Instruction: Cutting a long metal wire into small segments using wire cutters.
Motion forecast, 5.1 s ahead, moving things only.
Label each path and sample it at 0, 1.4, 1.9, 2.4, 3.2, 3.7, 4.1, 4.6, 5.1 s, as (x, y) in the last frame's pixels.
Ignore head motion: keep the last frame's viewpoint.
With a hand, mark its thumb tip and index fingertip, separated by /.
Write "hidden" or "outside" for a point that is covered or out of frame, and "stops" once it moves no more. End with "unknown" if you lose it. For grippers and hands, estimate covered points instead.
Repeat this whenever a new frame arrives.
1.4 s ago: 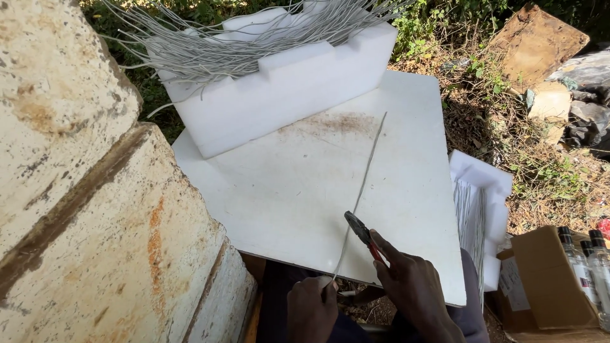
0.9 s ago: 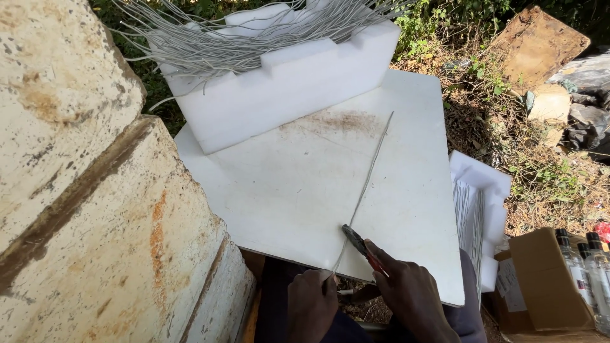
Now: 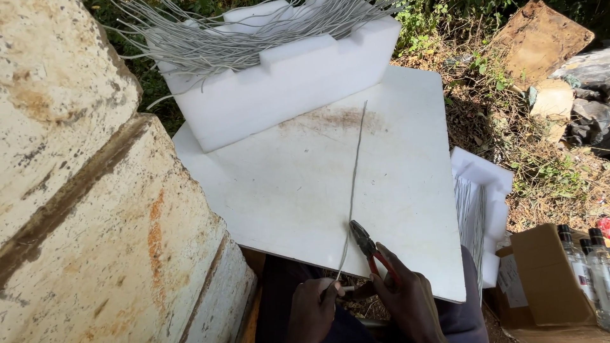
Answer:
red-handled pliers: (367, 245) (353, 261) (348, 261) (348, 261) (361, 254) (360, 253) (354, 260) (356, 263) (358, 266)
long gray metal wire: (354, 189) (358, 185) (358, 183) (364, 192) (369, 192) (360, 182) (363, 180) (380, 196) (372, 191)
left hand: (338, 280)/(344, 296) (333, 268)/(336, 296) (333, 269)/(339, 291) (329, 281)/(337, 297) (329, 281)/(338, 292) (335, 272)/(343, 289) (334, 269)/(343, 285) (333, 277)/(332, 290) (331, 277)/(343, 299)
right hand: (375, 279)/(379, 243) (373, 288)/(360, 251) (363, 292)/(356, 253) (364, 289)/(360, 251) (376, 283)/(368, 247) (374, 289)/(372, 251) (369, 290)/(364, 254) (372, 295)/(365, 255) (376, 299)/(367, 261)

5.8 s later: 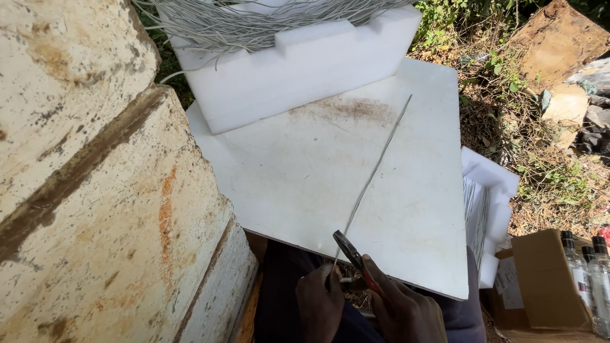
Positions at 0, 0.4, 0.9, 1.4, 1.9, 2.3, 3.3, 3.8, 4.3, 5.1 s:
red-handled pliers: (356, 259) (356, 266) (369, 249) (360, 255) (359, 256) (358, 254) (354, 268) (354, 258) (356, 254) (364, 260)
left hand: (337, 267)/(342, 277) (338, 268)/(347, 282) (339, 265)/(351, 272) (339, 270)/(338, 269) (343, 268)/(342, 276) (329, 278)/(342, 290) (335, 262)/(344, 281) (332, 265)/(341, 276) (334, 266)/(337, 267) (341, 267)/(340, 273)
right hand: (374, 293)/(368, 258) (369, 293)/(364, 255) (381, 287)/(384, 246) (373, 286)/(368, 247) (371, 285)/(366, 244) (368, 286)/(368, 247) (367, 297)/(362, 263) (366, 295)/(365, 257) (367, 288)/(365, 252) (372, 291)/(374, 257)

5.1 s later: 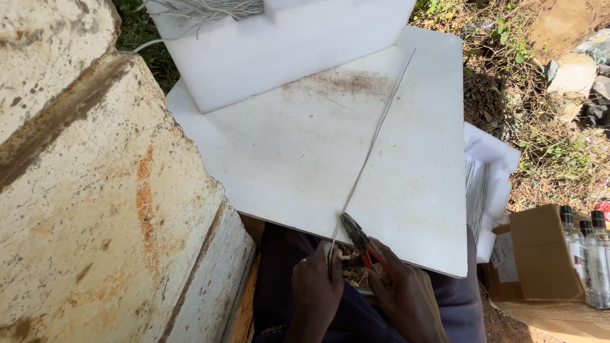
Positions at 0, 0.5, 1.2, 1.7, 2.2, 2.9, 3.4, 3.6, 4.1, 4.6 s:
red-handled pliers: (360, 240) (373, 241) (380, 211) (381, 219) (371, 230) (369, 235) (369, 209) (382, 168) (395, 151) (406, 104)
long gray metal wire: (373, 144) (390, 159) (396, 151) (377, 156) (381, 155) (378, 150) (375, 150) stops
left hand: (337, 249)/(336, 254) (337, 249)/(348, 260) (335, 248)/(344, 266) (336, 251)/(346, 265) (339, 252)/(343, 273) (341, 244)/(347, 265) stops
right hand: (369, 272)/(371, 237) (377, 272)/(383, 239) (392, 242)/(393, 209) (387, 250)/(390, 220) (382, 258)/(379, 223) (381, 271)/(382, 236) (383, 236)/(380, 204) (394, 195)/(394, 168) (406, 177)/(406, 153) (415, 129)/(416, 107)

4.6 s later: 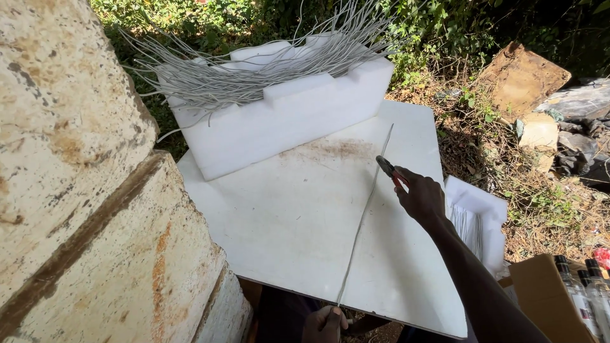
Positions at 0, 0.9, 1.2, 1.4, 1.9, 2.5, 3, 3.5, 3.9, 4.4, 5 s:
red-handled pliers: (390, 170) (404, 207) (415, 253) (412, 251) (385, 285) (367, 302) (365, 300) (366, 304) (361, 308) (361, 300) (364, 310)
left hand: (341, 307)/(346, 329) (346, 305)/(358, 324) (344, 308)/(359, 324) (341, 319)/(352, 339) (344, 308)/(351, 330) (343, 307)/(350, 326) (345, 306)/(356, 324) (345, 310)/(355, 332) (343, 306)/(351, 326) stops
right hand: (400, 191)/(399, 172) (405, 230)/(405, 211) (412, 280)/(417, 259) (409, 279)/(413, 260) (389, 321)/(392, 290) (382, 334)/(375, 294) (384, 338)/(375, 299) (382, 340)/(377, 302) (383, 342)/(374, 304) (382, 336)/(372, 298) (381, 342)/(373, 304)

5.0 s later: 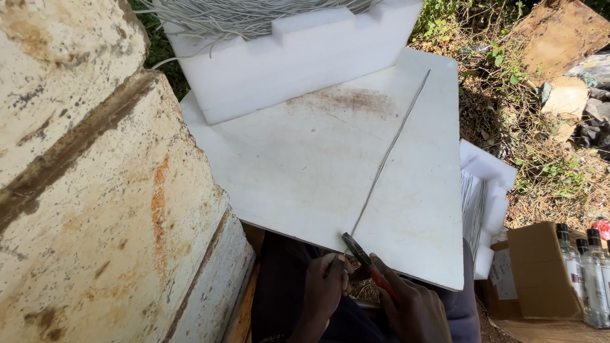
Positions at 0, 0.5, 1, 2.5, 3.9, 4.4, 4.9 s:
red-handled pliers: (364, 258) (362, 258) (363, 252) (368, 250) (388, 249) stops
long gray metal wire: (385, 160) (386, 159) (385, 163) (397, 163) hidden hidden (399, 180)
right hand: (379, 288)/(375, 253) (376, 287)/(372, 257) (383, 282)/(376, 248) (386, 286)/(383, 247) (391, 279)/(401, 248) unknown

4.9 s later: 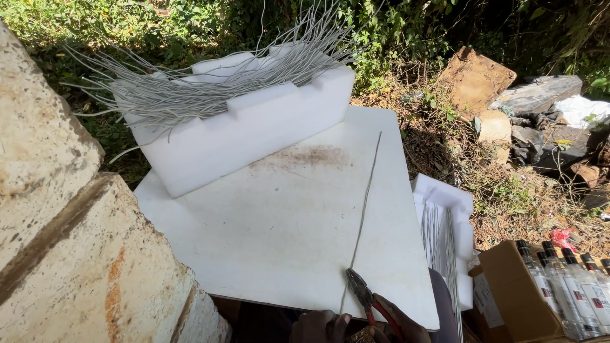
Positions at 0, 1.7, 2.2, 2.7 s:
red-handled pliers: (364, 294) (378, 188) (376, 175) (370, 187)
long gray metal wire: (362, 221) hidden hidden (337, 231)
right hand: (371, 328)/(375, 297) (388, 209)/(387, 190) (384, 196)/(384, 177) (374, 197)/(376, 197)

